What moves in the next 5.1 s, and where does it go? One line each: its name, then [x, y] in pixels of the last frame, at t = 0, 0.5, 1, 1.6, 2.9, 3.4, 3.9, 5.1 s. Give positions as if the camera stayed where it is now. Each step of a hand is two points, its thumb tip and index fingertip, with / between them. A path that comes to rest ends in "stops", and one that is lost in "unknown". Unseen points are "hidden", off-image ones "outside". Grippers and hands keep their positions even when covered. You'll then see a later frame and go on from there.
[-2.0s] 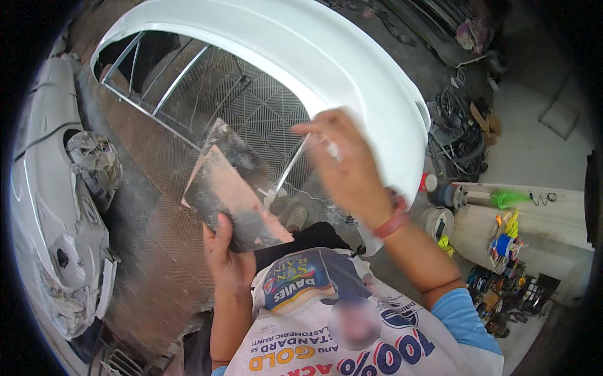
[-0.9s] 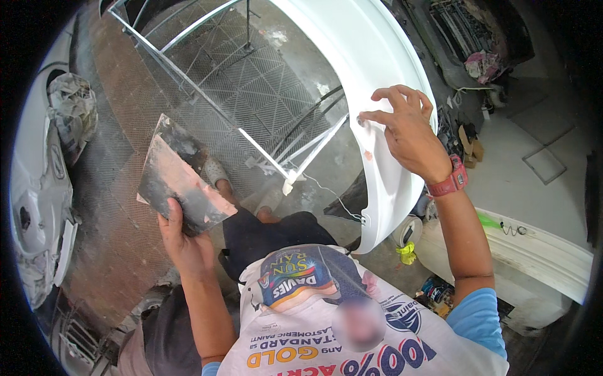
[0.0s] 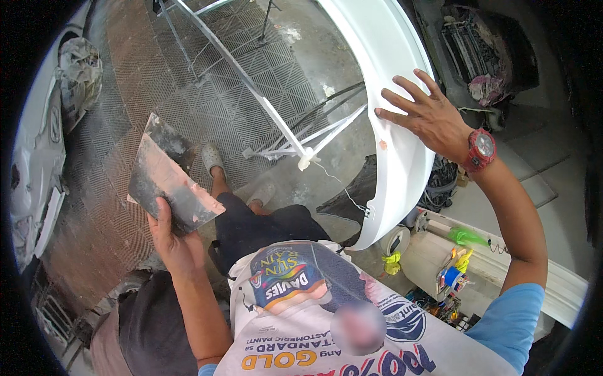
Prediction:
metal putty spreader with a wide band of pink filler: [172, 185] [169, 194] [170, 198] [169, 193] [176, 182] [225, 215] [194, 174] [134, 47]
dark metal putty spreader with pink smears: [165, 143] [160, 153] [160, 158] [161, 152] [175, 137] [233, 148] [214, 110] [166, 8]
left hand: [154, 202]/[156, 183] [152, 212]/[153, 191] [154, 216]/[154, 196] [153, 210]/[153, 189] [158, 196]/[162, 176] [208, 217]/[219, 188] [167, 185]/[192, 148] [116, 44]/[145, 38]
right hand: [409, 118]/[382, 110] [410, 116]/[384, 112] [409, 112]/[388, 113] [410, 114]/[384, 115] [434, 99]/[396, 82] [302, 205]/[257, 200] [320, 237]/[318, 201] [361, 118]/[395, 90]

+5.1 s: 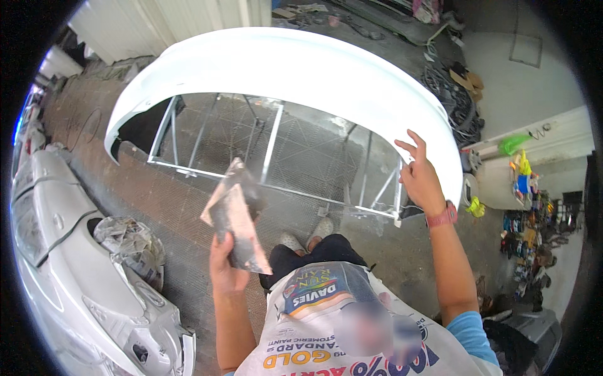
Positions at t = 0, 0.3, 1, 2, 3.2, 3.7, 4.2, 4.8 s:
metal putty spreader with a wide band of pink filler: [239, 228] [288, 213] [316, 170] [125, 168] [111, 149] [148, 128] [201, 119] [214, 96]
dark metal putty spreader with pink smears: [232, 189] [281, 173] [378, 141] [127, 168] [160, 130] [172, 137] [185, 143] [197, 123]
left hand: [228, 238]/[234, 215] [278, 217]/[284, 202] [305, 167]/[302, 159] [114, 172]/[122, 163] [104, 151]/[112, 141] [129, 141]/[148, 122] [162, 98]/[172, 114] [125, 125]/[147, 124]
right hand: [406, 170]/[410, 135] [353, 207]/[347, 167] [370, 148]/[370, 132] [130, 175]/[125, 157] [160, 124]/[176, 107] [142, 152]/[152, 143] [186, 146]/[198, 138] [203, 120]/[216, 110]

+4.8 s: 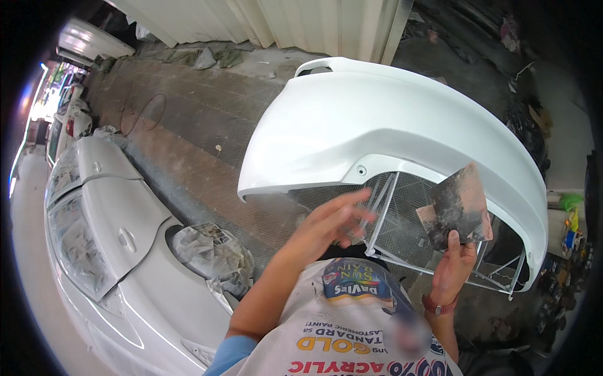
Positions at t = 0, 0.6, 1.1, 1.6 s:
metal putty spreader with a wide band of pink filler: [461, 204] [430, 192] [325, 177] [302, 177]
dark metal putty spreader with pink smears: [434, 224] [394, 213] [291, 203] [271, 199]
left hand: [343, 209]/[363, 202] [250, 328]/[245, 325] [219, 297]/[219, 298] [212, 282]/[214, 283]
right hand: [453, 233]/[460, 220] [418, 230]/[429, 219] [306, 216]/[321, 205] [281, 213]/[299, 203]

